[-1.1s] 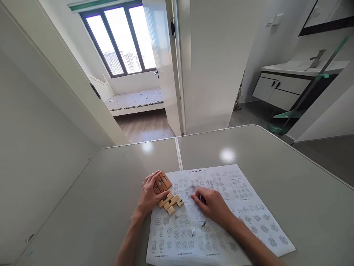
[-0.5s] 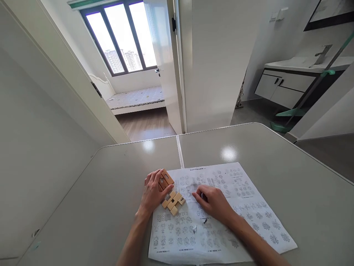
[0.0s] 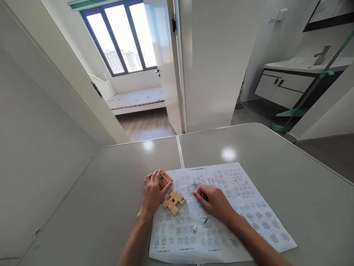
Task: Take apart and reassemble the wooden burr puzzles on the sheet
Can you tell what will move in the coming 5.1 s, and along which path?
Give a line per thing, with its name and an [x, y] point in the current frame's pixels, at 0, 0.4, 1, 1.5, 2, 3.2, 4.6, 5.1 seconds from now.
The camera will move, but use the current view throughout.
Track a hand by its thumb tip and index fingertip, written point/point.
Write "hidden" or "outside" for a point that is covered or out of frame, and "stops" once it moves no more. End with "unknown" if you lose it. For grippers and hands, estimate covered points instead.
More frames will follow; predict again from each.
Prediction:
bunch of brown slotted wooden puzzle pieces: [164, 180] [164, 179] [164, 179] [164, 179] [162, 178] [205, 218] [193, 203] [193, 201]
left hand: [170, 182]/[161, 169] [169, 181]/[160, 169] [169, 181]/[162, 170] [169, 181]/[160, 169] [167, 179]/[158, 168] [215, 242]/[214, 206] [192, 236]/[192, 190] [190, 217]/[186, 188]
right hand: [195, 192]/[201, 201] [195, 192]/[201, 201] [195, 192]/[201, 201] [195, 192]/[201, 201] [195, 192]/[202, 201] [203, 181]/[208, 191] [200, 184]/[202, 189] [202, 185]/[201, 187]

